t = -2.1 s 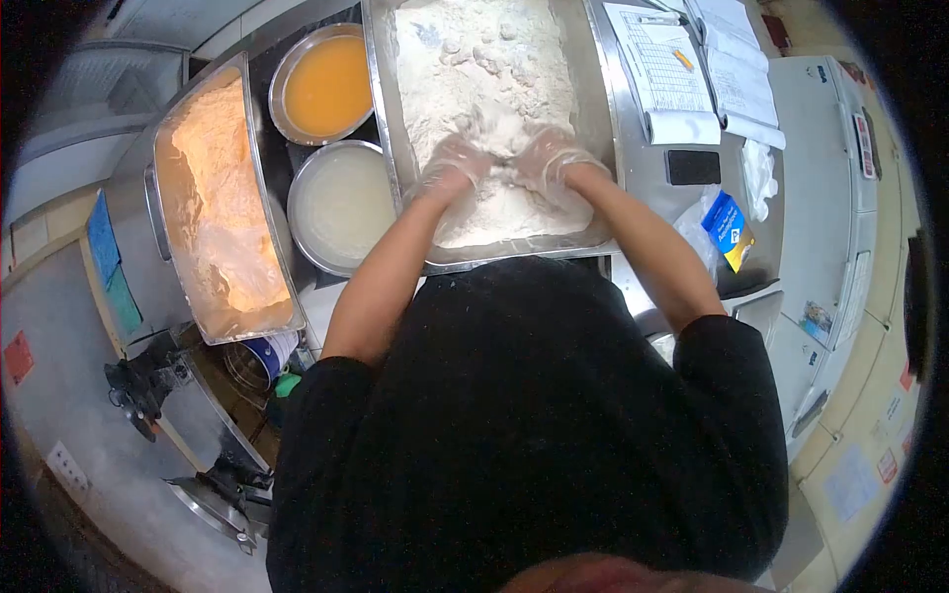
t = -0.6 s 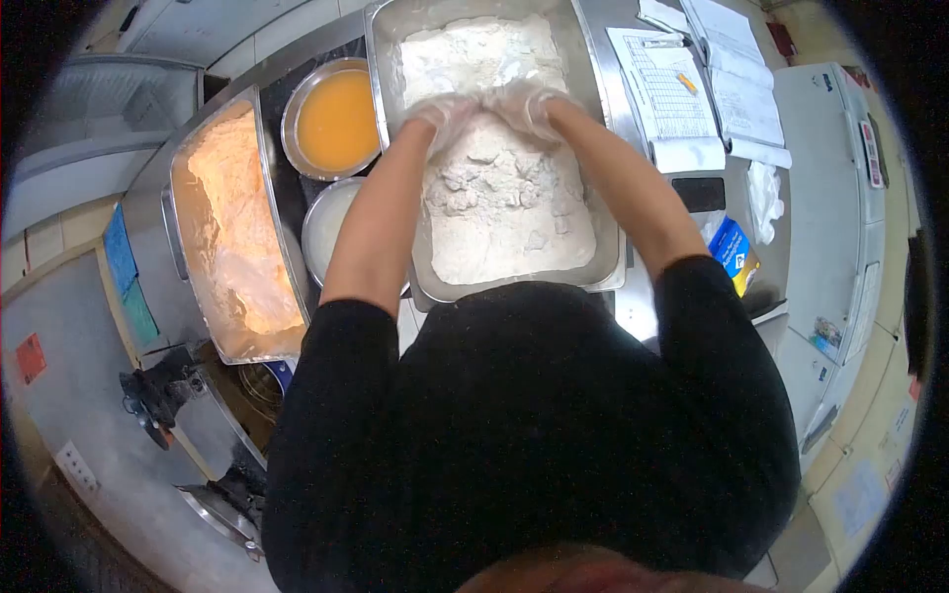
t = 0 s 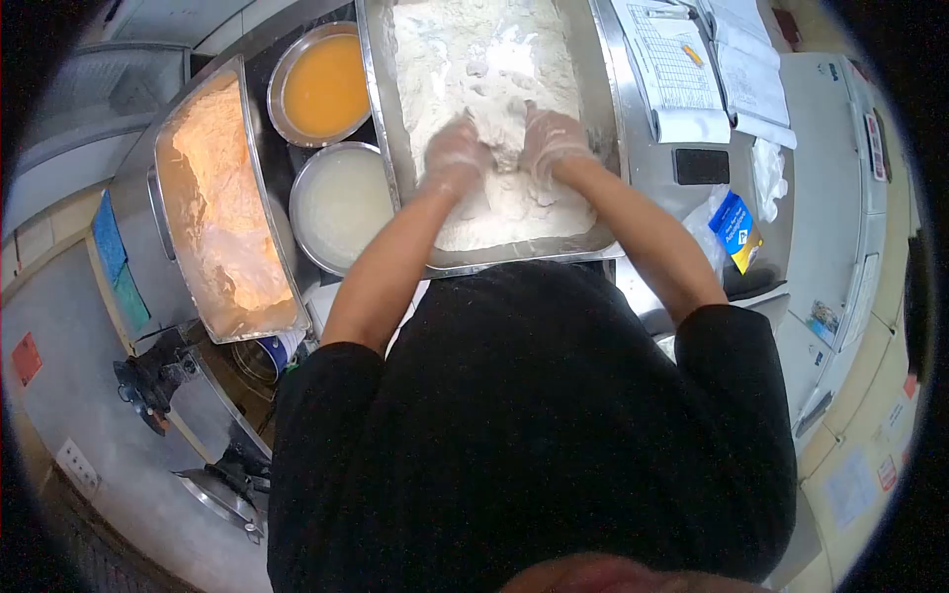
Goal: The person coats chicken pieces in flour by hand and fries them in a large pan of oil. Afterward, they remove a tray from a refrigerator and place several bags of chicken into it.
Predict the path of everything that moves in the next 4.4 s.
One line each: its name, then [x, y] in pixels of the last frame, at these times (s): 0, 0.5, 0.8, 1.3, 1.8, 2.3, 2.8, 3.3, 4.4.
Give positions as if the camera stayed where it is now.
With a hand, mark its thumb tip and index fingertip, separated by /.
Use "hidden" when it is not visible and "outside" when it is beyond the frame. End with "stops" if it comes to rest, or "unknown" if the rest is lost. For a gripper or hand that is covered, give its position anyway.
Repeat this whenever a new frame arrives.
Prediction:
flour-coated chicken pieces: [501, 142] [498, 132] [499, 142] [497, 131] [491, 116] [500, 163] [496, 135] [493, 150] [499, 157]
left hand: [493, 136]/[479, 122] [493, 205]/[449, 147] [467, 165]/[460, 153] [486, 207]/[462, 194] [466, 62]/[458, 53] [509, 194]/[475, 157] [479, 151]/[452, 133] [495, 185]/[474, 175] [517, 184]/[483, 144]
right hand: [527, 150]/[527, 110] [526, 192]/[541, 135] [532, 166]/[546, 165] [517, 196]/[524, 188] [516, 27]/[532, 47] [518, 181]/[525, 130] [528, 142]/[538, 120] [515, 214]/[536, 142] [522, 188]/[509, 132]

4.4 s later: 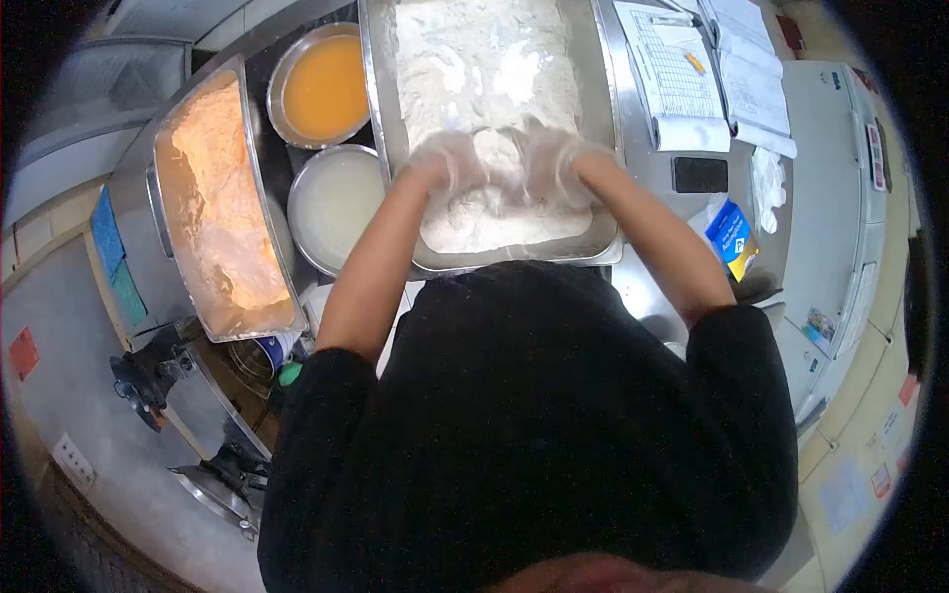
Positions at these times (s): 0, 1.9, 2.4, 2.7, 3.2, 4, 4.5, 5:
flour-coated chicken pieces: [498, 163] [493, 168] [502, 153] [500, 147] [496, 139] [499, 160] [496, 153] [497, 163]
left hand: [515, 191]/[482, 150] [502, 124]/[474, 132] [485, 174]/[469, 153] [491, 179]/[457, 164] [480, 184]/[453, 162] [495, 127]/[468, 129] [480, 172]/[460, 153] [489, 222]/[449, 159]
right hand: [520, 195]/[508, 138] [497, 118]/[504, 98] [530, 168]/[529, 126] [539, 158]/[550, 156] [522, 171]/[534, 157] [512, 148]/[507, 127] [525, 160]/[522, 130] [523, 201]/[541, 144]

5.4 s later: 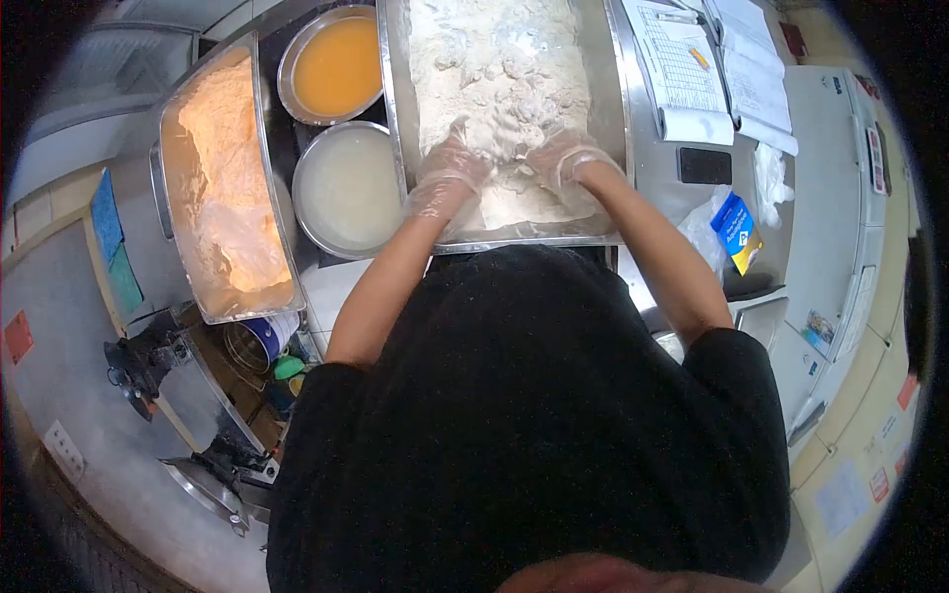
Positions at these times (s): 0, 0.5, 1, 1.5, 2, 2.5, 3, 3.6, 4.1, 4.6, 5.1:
flour-coated chicken pieces: [507, 119] [502, 115] [510, 151] [511, 138] [509, 133] [506, 137] [518, 110] [513, 151] [506, 105] [506, 111] [505, 113]
left hand: [487, 155]/[457, 123] [482, 45]/[475, 57] [501, 173]/[480, 120] [471, 154]/[461, 148] [510, 98]/[474, 94] [498, 155]/[470, 122] [484, 102]/[471, 94] [505, 179]/[497, 129] [461, 134]/[469, 113] [496, 159]/[495, 150] [484, 41]/[482, 43]
right hand: [539, 170]/[536, 149] [511, 71]/[491, 51] [538, 175]/[505, 105] [548, 127]/[548, 115] [537, 114]/[520, 94] [539, 137]/[530, 99] [549, 91]/[549, 89] [543, 171]/[516, 117] [539, 120]/[549, 109] [509, 181]/[549, 147] [548, 72]/[542, 58]

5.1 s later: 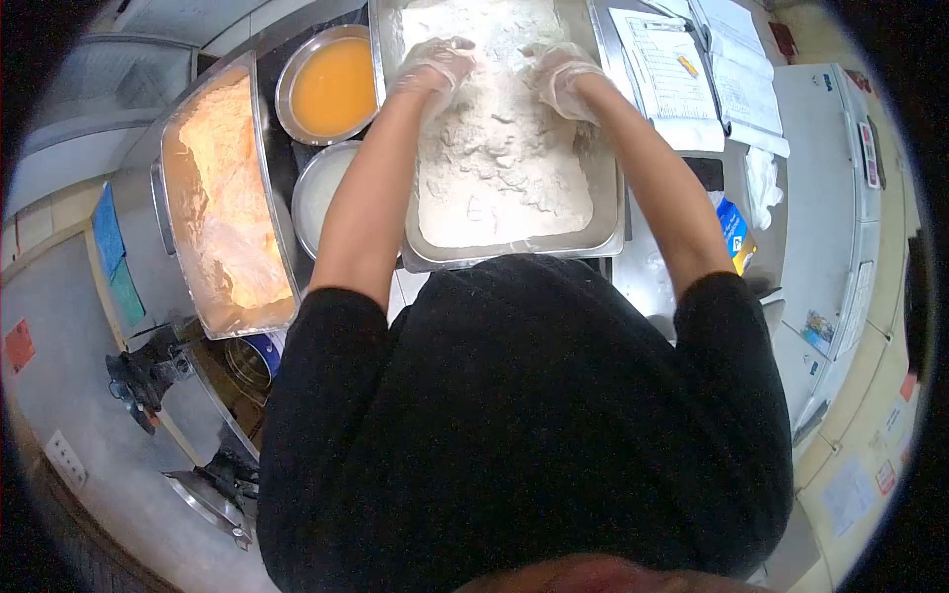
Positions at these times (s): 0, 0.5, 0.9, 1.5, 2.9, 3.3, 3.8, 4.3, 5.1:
flour-coated chicken pieces: [497, 130] [505, 169] [501, 145] [503, 173] stops
left hand: [475, 59]/[474, 60] [504, 204]/[488, 144] [475, 146]/[461, 135] [481, 117]/[463, 120] [463, 93]/[454, 76] [472, 73]/[466, 67] [486, 71]/[495, 56] [478, 112]/[470, 87] [505, 137]/[503, 133]
right hand: [538, 88]/[532, 74] [531, 202]/[503, 132] [533, 139]/[534, 114] [529, 100]/[535, 93] [532, 82]/[535, 74] [523, 76]/[525, 71] [479, 107]/[487, 65] [532, 88]/[530, 65] [522, 178]/[505, 128]

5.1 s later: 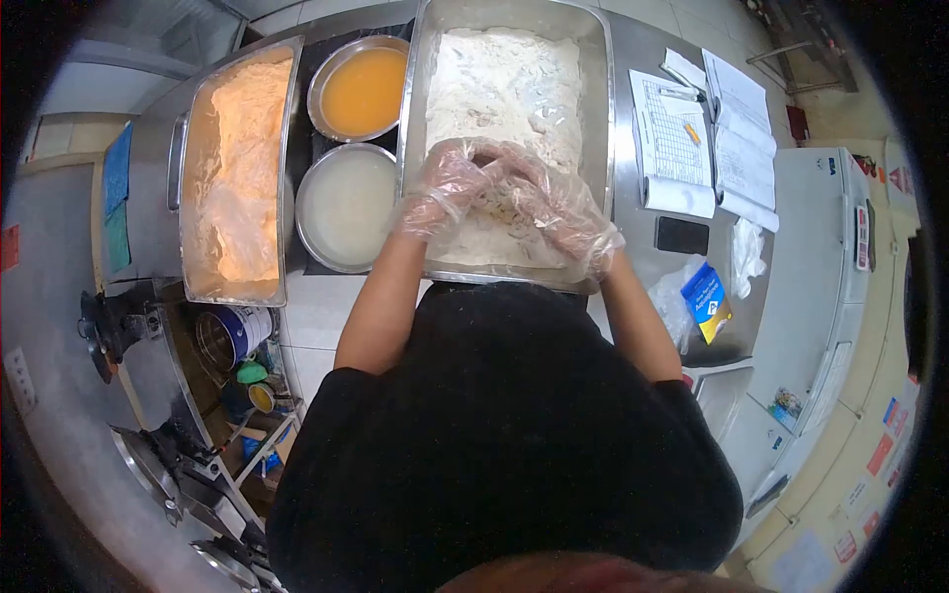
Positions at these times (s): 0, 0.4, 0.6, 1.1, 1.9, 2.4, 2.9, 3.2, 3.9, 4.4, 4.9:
left hand: [507, 165]/[507, 162] [504, 154]/[501, 151] [512, 146]/[510, 140] [515, 186]/[514, 184] [484, 145]/[491, 142] [488, 160]/[493, 160] [489, 156]/[497, 153] [500, 150]/[488, 135] [437, 141]/[509, 152] [441, 158]/[493, 164] [453, 176]/[497, 167]
right hand: [515, 200]/[509, 156] [534, 232]/[527, 191] [556, 230]/[557, 196] [536, 202]/[544, 173] [598, 206]/[556, 172] [622, 211]/[565, 175] [628, 210]/[578, 171] [609, 232]/[570, 215] [532, 186]/[530, 174] [518, 189]/[517, 189] [548, 169]/[552, 165]

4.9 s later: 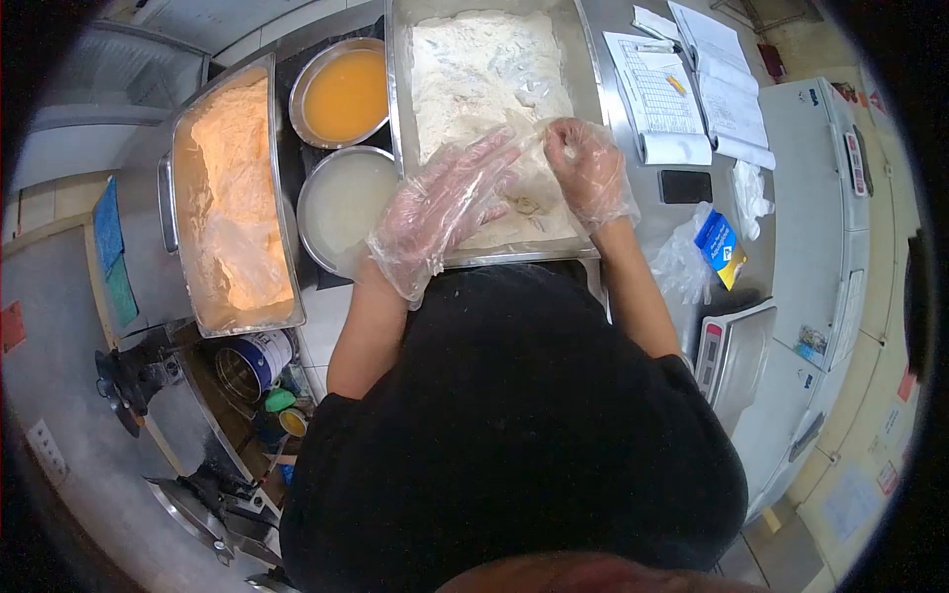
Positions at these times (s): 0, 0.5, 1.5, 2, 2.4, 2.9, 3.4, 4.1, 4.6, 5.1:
left hand: [461, 154]/[501, 141] [447, 147]/[499, 150] [367, 156]/[458, 126] [371, 161]/[457, 128] [328, 175]/[411, 119] unknown
right hand: [551, 136]/[554, 131] [517, 147]/[513, 141] [555, 112]/[544, 114] [535, 115]/[528, 117] [520, 144]/[502, 157] [535, 151]/[527, 152] [527, 155]/[522, 156] [523, 164]/[513, 163] [536, 70]/[538, 78] [517, 88]/[516, 69]

